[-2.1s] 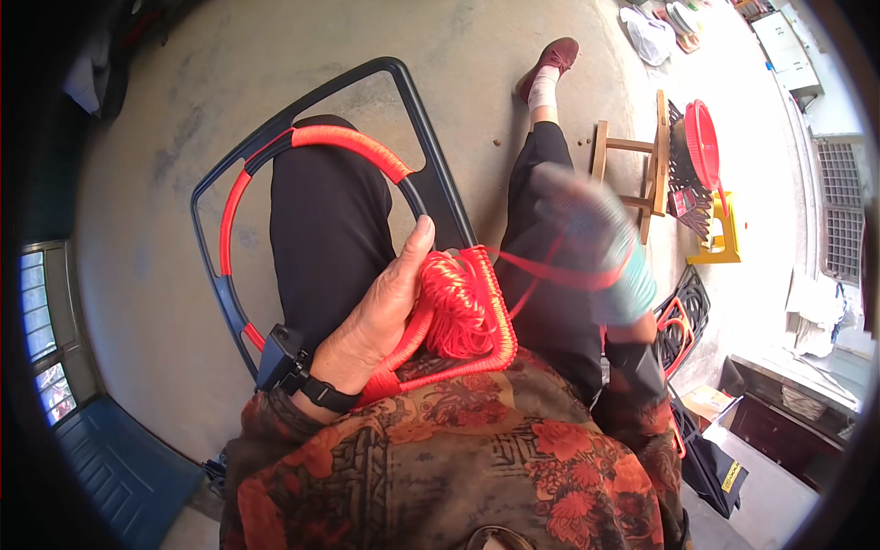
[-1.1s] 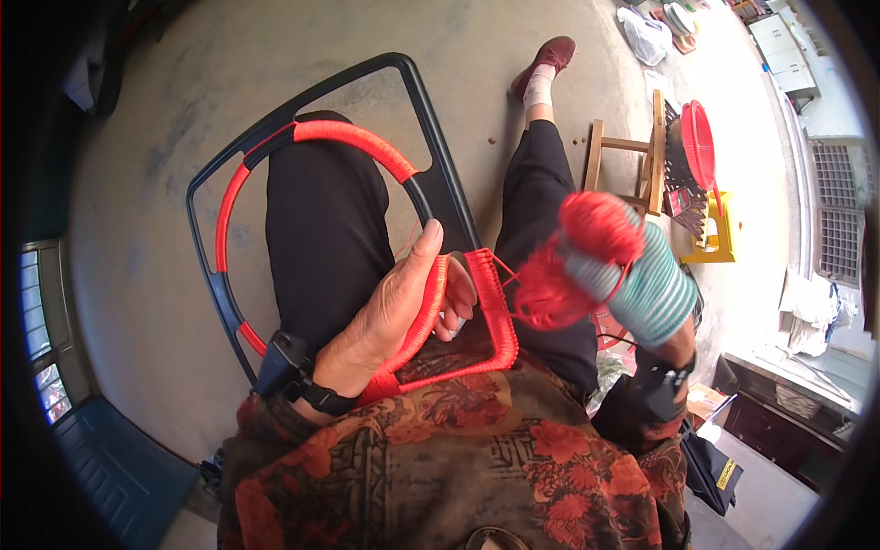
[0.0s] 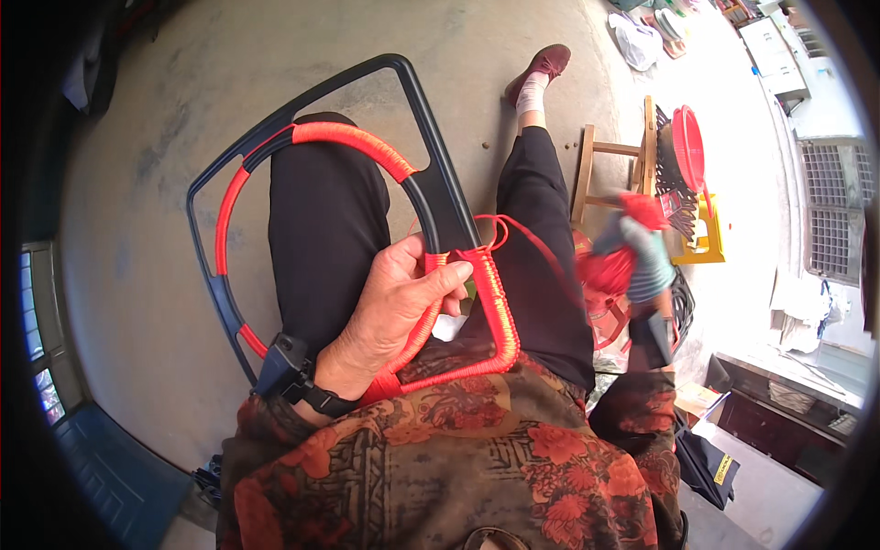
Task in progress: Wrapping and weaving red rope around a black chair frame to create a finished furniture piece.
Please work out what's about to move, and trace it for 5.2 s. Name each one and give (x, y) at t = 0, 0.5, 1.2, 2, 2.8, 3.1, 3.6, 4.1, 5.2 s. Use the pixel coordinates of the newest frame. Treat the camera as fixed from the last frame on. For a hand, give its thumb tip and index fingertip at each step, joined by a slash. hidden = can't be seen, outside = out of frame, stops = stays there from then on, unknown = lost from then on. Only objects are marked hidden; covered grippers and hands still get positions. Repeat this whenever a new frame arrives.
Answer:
black chair frame with red wrapping: (341, 234) (344, 234) (348, 258) (378, 250) (376, 251) (367, 244) (363, 240) (362, 239) (355, 241)
bundle of red rope: (622, 250) (563, 249) (556, 317) (608, 296) (570, 261) (451, 228) (425, 234) (469, 240) (561, 299)
left hand: (467, 265)/(466, 258) (467, 262)/(462, 261) (483, 284)/(478, 302) (473, 272)/(485, 296) (442, 248)/(484, 264) (428, 255)/(448, 232) (449, 269)/(455, 239) (453, 275)/(468, 261) (451, 275)/(452, 279)
right hand: (625, 225)/(611, 205) (596, 207)/(571, 210) (550, 286)/(544, 293) (603, 264)/(592, 252) (557, 255)/(575, 221) (552, 254)/(552, 237) (479, 284)/(470, 232) (513, 263)/(513, 238) (539, 294)/(538, 288)

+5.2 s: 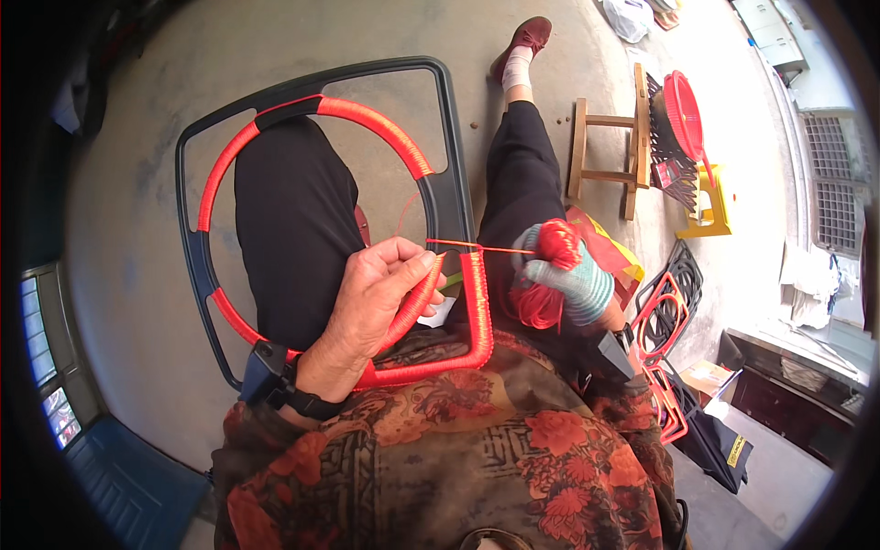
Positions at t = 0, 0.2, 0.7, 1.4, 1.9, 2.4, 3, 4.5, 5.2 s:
bundle of red rope: (547, 272) (552, 274) (531, 255) (510, 271) (639, 268) (561, 299) (394, 225) (545, 238) (472, 197)
left hand: (426, 254)/(429, 258) (433, 254)/(435, 247) (437, 257)/(426, 242) (430, 260)/(423, 264) (415, 236)/(423, 252) (422, 241)/(428, 255) (407, 253)/(386, 220) (430, 246)/(428, 246) (379, 206)/(428, 217)
right hand: (522, 269)/(522, 263) (534, 272)/(526, 265) (504, 219)/(500, 221) (471, 260)/(476, 270) (677, 243)/(661, 242) (565, 327)/(559, 288) (440, 240)/(439, 158) (568, 197)/(544, 217) (507, 192)/(507, 157)

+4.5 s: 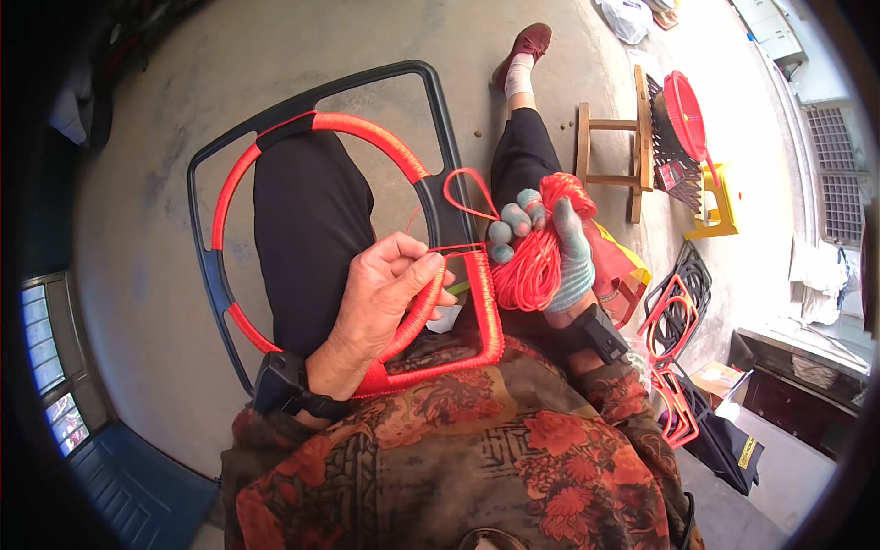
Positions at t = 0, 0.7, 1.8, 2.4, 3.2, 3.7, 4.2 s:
bundle of red rope: (545, 245) (470, 207) (672, 250) (516, 267) (590, 265) (390, 235) (583, 230)
left hand: (432, 255)/(430, 255) (380, 218)/(429, 227) (427, 242)/(432, 243) (432, 250)/(430, 246) (423, 240)/(436, 246) (409, 249)/(389, 222) (417, 237)/(424, 245)
right hand: (566, 203)/(543, 224) (504, 201)/(502, 166) (700, 230)/(680, 214) (484, 286)/(485, 270) (591, 294)/(588, 263) (479, 228)/(514, 147) (554, 220)/(561, 200)

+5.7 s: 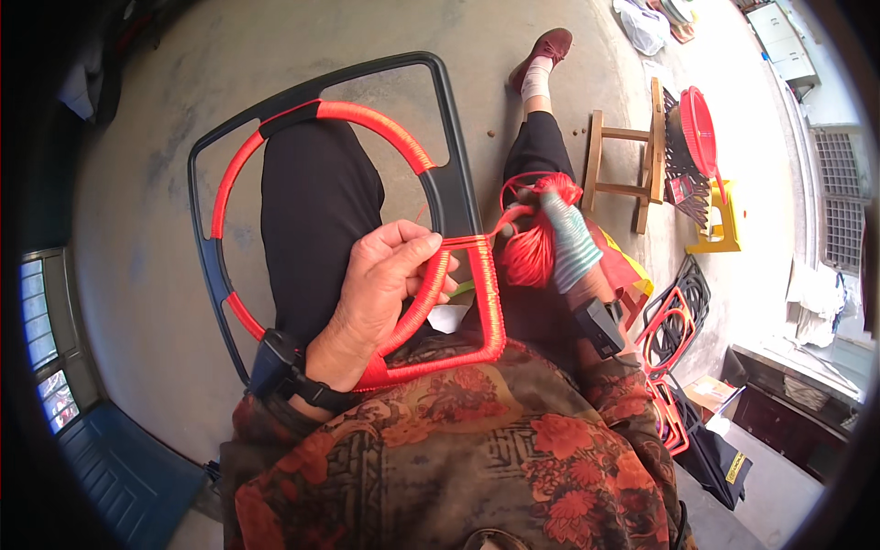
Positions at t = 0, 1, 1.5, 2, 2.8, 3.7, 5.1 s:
bundle of red rope: (539, 231) (389, 195) (449, 187) (678, 227) (518, 256) (695, 284) (496, 184)
left hand: (430, 238)/(433, 245) (409, 236)/(426, 222) (420, 226)/(434, 223) (431, 233)/(425, 196) (434, 237)/(435, 223) (424, 240)/(428, 253) (402, 236)/(373, 197)
right hand: (550, 183)/(526, 193) (482, 208)/(471, 204) (462, 245)/(461, 212) (714, 242)/(703, 204) (513, 237)/(493, 223) (719, 258)/(704, 256) (486, 188)/(491, 150)

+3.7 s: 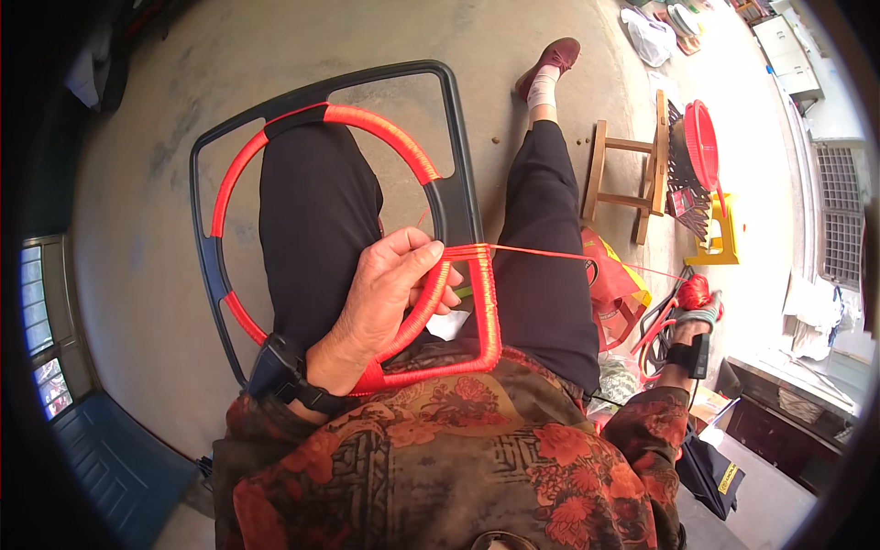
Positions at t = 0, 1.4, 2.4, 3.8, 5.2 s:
bundle of red rope: (693, 294) (507, 191) (543, 292) (547, 275) (547, 225)
left hand: (433, 244)/(436, 256) (414, 239)/(386, 199) (450, 241)/(455, 258) (439, 245)/(441, 229) (446, 252)/(444, 262)
right hand: (717, 268)/(703, 266) (497, 194)/(502, 158) (536, 320)/(533, 281) (546, 268)/(519, 263) (530, 211)/(535, 192)

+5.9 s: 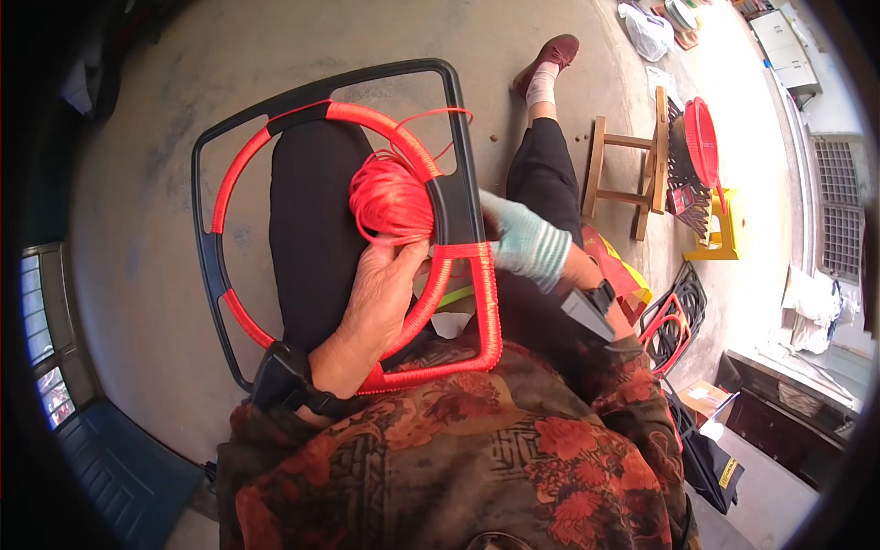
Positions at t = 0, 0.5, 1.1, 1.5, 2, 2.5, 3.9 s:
black chair frame with red wrapping: (340, 228) (337, 229) (248, 267) (142, 297) (308, 255) (354, 239) (340, 241)
bundle of red rope: (393, 201) (561, 239) (463, 233) (418, 232) (581, 226) (623, 267) (675, 297)
left hand: (424, 232)/(436, 220) (434, 242)/(437, 250) (212, 296)/(256, 303) (128, 432)/(143, 435) (329, 279)/(336, 280) (446, 258)/(441, 238) (432, 250)/(431, 258)
right hand: (455, 247)/(444, 212) (658, 222)/(634, 204) (481, 244)/(477, 187) (417, 241)/(416, 195) (594, 221)/(580, 192) (636, 239)/(620, 215) (694, 276)/(688, 285)

